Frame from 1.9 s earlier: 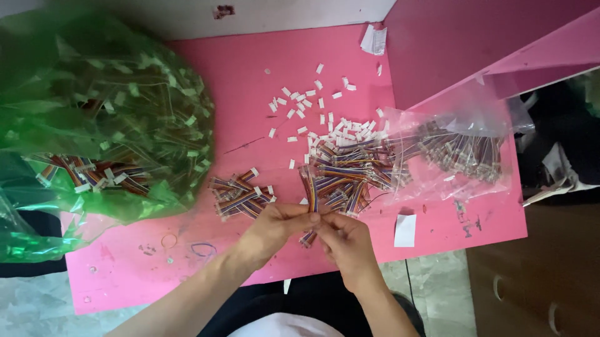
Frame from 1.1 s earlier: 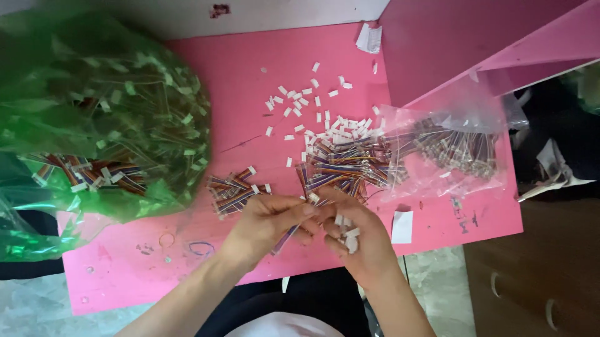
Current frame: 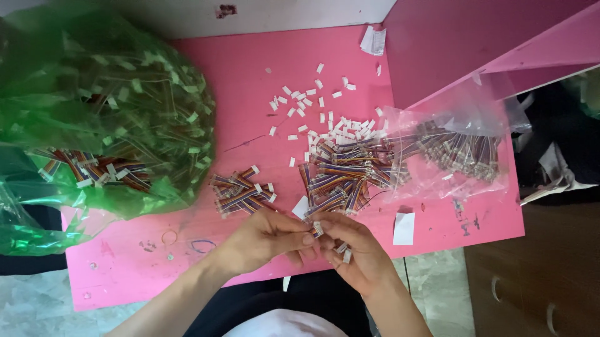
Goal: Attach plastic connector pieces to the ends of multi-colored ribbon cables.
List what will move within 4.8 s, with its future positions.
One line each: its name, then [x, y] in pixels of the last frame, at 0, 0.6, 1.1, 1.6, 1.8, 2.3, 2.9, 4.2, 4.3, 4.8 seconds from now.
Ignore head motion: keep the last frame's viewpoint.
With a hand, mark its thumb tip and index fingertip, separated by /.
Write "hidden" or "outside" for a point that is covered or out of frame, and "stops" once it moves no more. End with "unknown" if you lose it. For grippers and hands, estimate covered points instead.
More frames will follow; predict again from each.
multi-colored ribbon cable: [292, 240] [285, 247] [286, 245] [297, 227] [298, 227] [295, 234] [300, 227] hidden hidden hidden
multi-colored ribbon cable: hidden hidden hidden hidden hidden hidden hidden [290, 209] [296, 219] [300, 221]
handful of white plastic connectors: [345, 252] [356, 258] [354, 259] [343, 233] [344, 230] [342, 233] [341, 233] hidden hidden hidden
left hand: [308, 239]/[316, 246] [305, 243]/[308, 254] [306, 241]/[307, 251] [307, 236]/[301, 239] [301, 235]/[305, 243] [302, 226]/[305, 239] [296, 235]/[295, 238] [301, 215]/[291, 218] [302, 212]/[304, 220] [301, 201]/[316, 205]
right hand: [328, 226]/[317, 219] [335, 237]/[323, 229] [330, 236]/[318, 226] [319, 231]/[316, 223] [317, 233]/[314, 223] [321, 231]/[318, 221] [318, 232]/[314, 222] [300, 233]/[291, 232] [302, 228]/[296, 233] [311, 248]/[307, 251]

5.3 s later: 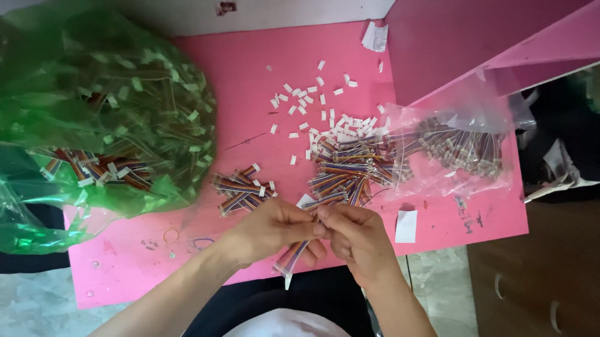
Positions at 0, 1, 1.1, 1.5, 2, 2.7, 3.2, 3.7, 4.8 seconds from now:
multi-colored ribbon cable: [298, 249] [298, 249] [298, 249] [276, 250] [277, 249] [294, 229] [294, 223] [295, 220] hidden
white plastic connector: hidden [326, 246] [326, 247] [320, 239] [319, 239] [311, 229] [308, 224] [306, 218] hidden
handful of white plastic connectors: hidden [347, 261] [350, 263] [357, 262] [359, 262] [346, 236] [341, 235] hidden hidden
left hand: [318, 230]/[325, 239] [313, 252]/[317, 263] [313, 252]/[317, 265] [303, 244]/[305, 255] [302, 245]/[305, 253] [303, 238]/[291, 249] [289, 230]/[293, 232] [293, 224]/[289, 226] [306, 241]/[311, 226]
right hand: [326, 215]/[317, 219] [328, 236]/[313, 214] [328, 243]/[314, 231] [333, 241]/[321, 232] [330, 242]/[319, 233] [314, 235]/[310, 225] [311, 233]/[308, 224] [311, 228]/[307, 216] [352, 235]/[346, 241]

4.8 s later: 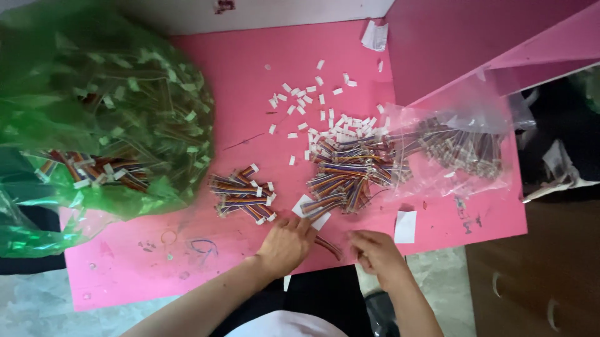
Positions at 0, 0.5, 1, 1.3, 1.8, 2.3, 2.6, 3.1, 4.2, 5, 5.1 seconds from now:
multi-colored ribbon cable: [321, 242] [320, 246] [302, 227] [321, 226] [310, 222] [300, 244] [299, 240] [296, 244] [292, 244] [294, 236] [297, 234]
white plastic connector: hidden hidden hidden hidden hidden [329, 211] [321, 222] [322, 232] stops
handful of white plastic connectors: hidden hidden hidden hidden hidden [361, 246] [348, 241] [346, 251] [354, 255] [347, 244] [346, 243]
left hand: [305, 242]/[311, 227] [306, 247]/[311, 237] [321, 235]/[308, 234] [326, 234]/[329, 219] [307, 195]/[321, 197] [325, 227]/[329, 236] [310, 229]/[318, 236] [312, 242]/[316, 252] [311, 245]/[312, 254] [313, 238]/[310, 250] [316, 241]/[307, 253]
right hand: [351, 236]/[346, 242] [383, 227]/[379, 233] [372, 237]/[364, 241] [336, 224]/[326, 235] [318, 245]/[311, 249] [348, 212]/[331, 208] [341, 220]/[326, 209] [332, 232]/[316, 218] [336, 240]/[327, 231] stops

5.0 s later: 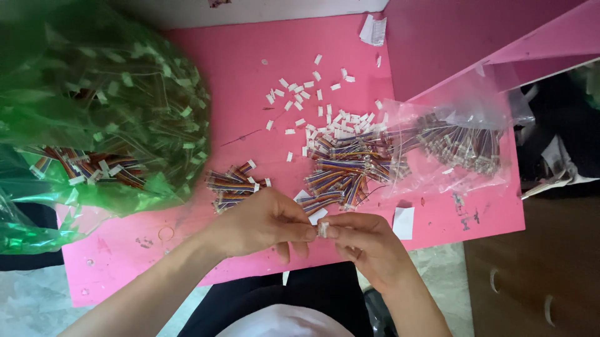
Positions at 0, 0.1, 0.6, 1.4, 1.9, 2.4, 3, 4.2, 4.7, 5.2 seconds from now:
multi-colored ribbon cable: [292, 231] [296, 229] [295, 224] [275, 218] hidden hidden hidden hidden hidden hidden
multi-colored ribbon cable: hidden hidden hidden hidden [314, 164] [312, 194] [312, 245] [299, 252] [292, 245] [275, 246]
white plastic connector: [322, 229] [320, 231] [313, 225] [293, 218] hidden hidden hidden hidden hidden hidden
white plastic connector: hidden hidden hidden hidden hidden hidden hidden [329, 246] [321, 236] [319, 232]
left hand: [312, 233]/[309, 245] [315, 236]/[306, 248] [298, 228]/[293, 236] [280, 225]/[280, 223] [308, 172]/[306, 166] [316, 209]/[324, 207] [328, 232]/[336, 240] [317, 254]/[320, 264] [309, 244]/[312, 257] [303, 239]/[309, 249]
right hand: [334, 233]/[326, 223] [332, 233]/[323, 225] [321, 233]/[318, 224] [320, 227]/[313, 222] [337, 204]/[325, 208] [315, 218]/[310, 221] [339, 202]/[335, 216] [318, 219]/[316, 223] [321, 224]/[310, 223] [332, 236]/[322, 225]

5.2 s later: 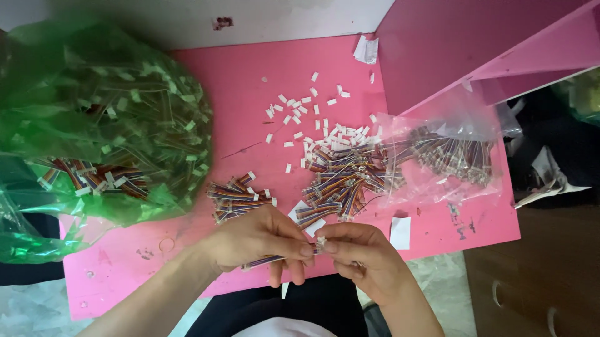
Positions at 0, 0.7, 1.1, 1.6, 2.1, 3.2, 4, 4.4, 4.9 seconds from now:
multi-colored ribbon cable: [278, 257] [282, 252] [295, 234] [292, 232] [292, 226] [301, 224] hidden hidden hidden
multi-colored ribbon cable: hidden hidden hidden hidden hidden hidden [319, 198] [319, 212] [305, 223]
white plastic connector: [321, 244] [319, 242] [312, 233] [311, 231] [309, 227] [312, 224] hidden hidden hidden
left hand: [305, 250]/[311, 260] [308, 249]/[311, 256] [308, 242]/[302, 253] [302, 238]/[297, 247] [295, 238]/[288, 236] [296, 237]/[299, 227] [319, 203]/[311, 196] [318, 233]/[323, 234] [306, 199]/[317, 202]
right hand: [333, 248]/[323, 237] [331, 246]/[322, 232] [317, 241]/[314, 229] [316, 238]/[312, 228] [311, 239]/[308, 229] [316, 233]/[311, 220] [341, 216]/[332, 218] [317, 242]/[312, 244] [320, 245]/[312, 246]

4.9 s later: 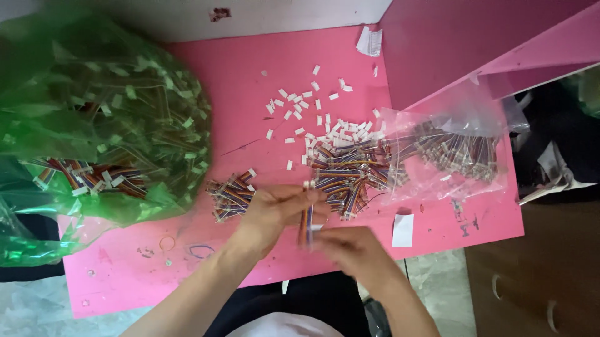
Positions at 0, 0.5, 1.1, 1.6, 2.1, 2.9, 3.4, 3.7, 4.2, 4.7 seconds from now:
multi-colored ribbon cable: [307, 217] [310, 247] [292, 243] [294, 241] [293, 248] [275, 252] [282, 245] [284, 243] [295, 231] [293, 228]
white plastic connector: hidden hidden [318, 219] [315, 220] [318, 234] [318, 241] [316, 236] [316, 239] [311, 230] [312, 228]
left hand: [309, 193]/[320, 196] [329, 223]/[333, 239] [307, 223]/[318, 232] [305, 233]/[317, 234] [309, 242]/[317, 251] [301, 248]/[304, 260] [307, 242]/[306, 253] [305, 243]/[302, 255] [298, 235]/[290, 240] [293, 239]/[292, 240]
right hand: [323, 239]/[315, 240] [335, 209]/[325, 207] [331, 225]/[320, 206] [328, 233]/[317, 216] [326, 228]/[314, 225] [331, 242]/[313, 228] [330, 241]/[317, 226] [325, 241]/[316, 230] [313, 237]/[310, 227] [316, 236]/[312, 225]

